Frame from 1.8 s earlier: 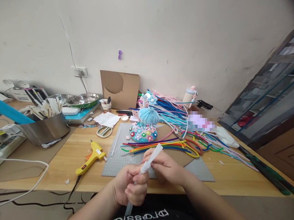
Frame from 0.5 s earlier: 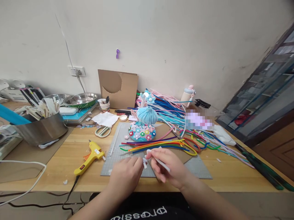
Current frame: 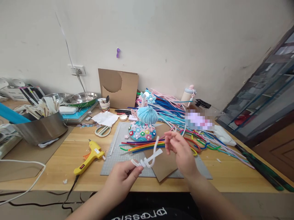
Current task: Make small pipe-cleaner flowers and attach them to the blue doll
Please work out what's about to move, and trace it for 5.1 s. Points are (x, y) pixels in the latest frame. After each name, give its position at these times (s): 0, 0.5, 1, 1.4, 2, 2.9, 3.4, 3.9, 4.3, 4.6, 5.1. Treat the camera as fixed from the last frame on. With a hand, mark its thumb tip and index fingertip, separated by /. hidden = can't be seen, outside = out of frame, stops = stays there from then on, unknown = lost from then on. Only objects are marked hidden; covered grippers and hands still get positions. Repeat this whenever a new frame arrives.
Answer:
white pipe cleaner: (147, 163) (145, 161) (147, 175) (143, 163) (150, 161) (145, 162) (145, 157) (143, 158) (144, 164) (146, 167) (143, 161)
pair of translucent glue sticks: (142, 164) (142, 164) (144, 177) (136, 161) (141, 165) (141, 163) (140, 160) (137, 164) (140, 169) (141, 172) (137, 166)
left hand: (142, 166)/(138, 179) (140, 167)/(138, 173) (139, 178)/(136, 179) (138, 160)/(138, 168) (144, 166)/(140, 174) (141, 165)/(141, 171) (145, 155)/(143, 166) (141, 155)/(141, 165) (143, 160)/(142, 174) (149, 169)/(144, 183) (141, 158)/(140, 171)
right hand: (171, 139)/(165, 134) (151, 158)/(144, 168) (166, 155)/(148, 159) (147, 172)/(147, 180) (155, 159)/(158, 167) (143, 167)/(141, 161) (147, 159)/(147, 162) (148, 161)/(144, 165) (145, 161)/(148, 166) (150, 165)/(152, 170) (149, 167)/(149, 174)

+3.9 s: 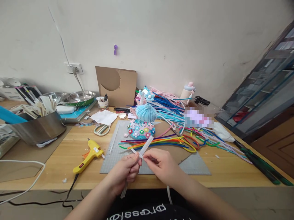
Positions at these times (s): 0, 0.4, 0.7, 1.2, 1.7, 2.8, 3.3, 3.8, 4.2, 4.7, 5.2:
white pipe cleaner: (141, 156) (143, 162) (145, 165) (142, 159) (143, 172) (139, 163) (137, 159) (138, 167) (143, 151) (142, 151) (146, 151)
pair of translucent glue sticks: (136, 162) (138, 167) (139, 169) (136, 164) (139, 175) (135, 166) (131, 168) (133, 176) (137, 164) (132, 164) (137, 167)
left hand: (140, 153)/(140, 163) (141, 158)/(140, 172) (147, 166)/(142, 181) (140, 156)/(138, 169) (143, 173)/(135, 185) (138, 161)/(134, 174) (134, 159)/(130, 175) (140, 166)/(145, 188) (141, 150)/(140, 154) (141, 143)/(140, 147) (144, 146)/(142, 149)
right hand: (147, 159)/(143, 163) (144, 159)/(146, 164) (148, 163)/(151, 168) (148, 165)/(148, 172) (149, 171)/(152, 176) (147, 169)/(148, 173) (143, 161)/(141, 164) (142, 165)/(138, 172) (143, 152)/(141, 160) (147, 155)/(143, 150) (147, 155)/(145, 155)

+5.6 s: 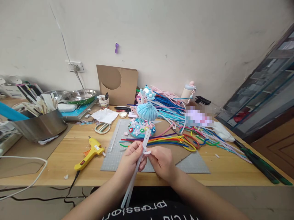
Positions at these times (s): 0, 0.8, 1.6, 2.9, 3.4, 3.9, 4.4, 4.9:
white pipe cleaner: (146, 151) (145, 150) (146, 149) (152, 160) (175, 149) (156, 149) (154, 139) (149, 140)
pair of translucent glue sticks: (137, 166) (140, 157) (139, 160) (145, 163) (135, 165) (120, 130) stops
left hand: (144, 144)/(143, 150) (145, 150)/(144, 150) (145, 147)/(142, 147) (152, 163)/(146, 166) (139, 163)/(135, 169) (129, 133)/(123, 123) (150, 131)/(149, 133) (147, 135)/(145, 139)
right hand: (148, 155)/(144, 156) (145, 153)/(149, 162) (144, 151)/(145, 158) (147, 164)/(147, 159) (169, 142)/(169, 144) (156, 148)/(149, 153) (156, 131)/(154, 135) (154, 134)/(153, 141)

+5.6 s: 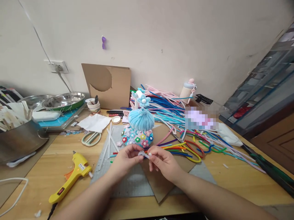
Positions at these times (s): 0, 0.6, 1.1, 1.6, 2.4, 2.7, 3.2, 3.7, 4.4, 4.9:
white pipe cleaner: (144, 155) (145, 151) (145, 155) (143, 153) (148, 161) (149, 162) (149, 166) (149, 156) (146, 166) (149, 165)
left hand: (145, 157)/(143, 151) (143, 153)/(138, 150) (146, 159)/(140, 157) (143, 156)/(139, 153) (146, 162)/(143, 155) (148, 163)/(148, 157) (149, 166)/(145, 165) (146, 158)/(142, 160) (151, 170)/(148, 170) (150, 170)/(147, 176)
right hand: (150, 156)/(150, 161) (149, 153)/(149, 156) (150, 159)/(153, 164) (149, 159)/(145, 158) (151, 152)/(150, 151) (147, 157)/(150, 162) (147, 160)/(150, 166) (154, 147)/(158, 154) (147, 164)/(150, 172) (148, 160)/(151, 166)

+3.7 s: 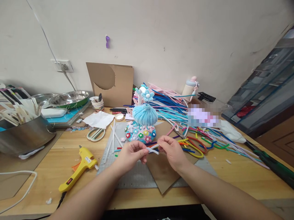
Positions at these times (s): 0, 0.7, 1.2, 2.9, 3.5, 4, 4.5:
white pipe cleaner: (152, 149) (149, 158) (152, 158) (151, 154) (151, 154) (146, 147) (149, 150)
left hand: (149, 150)/(146, 153) (154, 162)/(151, 163) (153, 162)/(151, 168) (149, 159)/(147, 164) (149, 158)/(147, 163) (146, 150)/(144, 156) (147, 152)/(149, 154)
right hand: (157, 141)/(161, 148) (150, 157)/(153, 164) (151, 153)/(154, 158) unknown

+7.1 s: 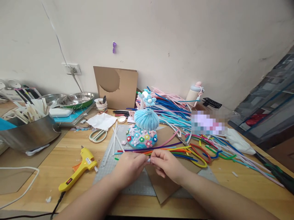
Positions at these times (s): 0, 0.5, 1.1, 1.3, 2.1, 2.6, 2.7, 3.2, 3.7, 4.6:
white pipe cleaner: (149, 161) (152, 161) (155, 161) (151, 157) (155, 162) (142, 151) (145, 153) (150, 159) (151, 157) (152, 162)
left hand: (147, 161)/(144, 165) (150, 160)/(146, 167) (151, 161)/(148, 169) (149, 161)/(147, 167) (152, 162)/(148, 170) (144, 149)/(141, 158) (146, 151)/(143, 160) (150, 158)/(147, 166) (148, 156)/(147, 161) (149, 161)/(151, 165)
right hand: (151, 159)/(155, 163) (152, 165)/(152, 166) (151, 164)/(154, 171) (150, 158)/(153, 164) (153, 164)/(155, 172) (159, 149)/(158, 152) (156, 156)/(155, 149) (151, 162)/(154, 169) (152, 152)/(150, 156) (150, 158)/(154, 165)

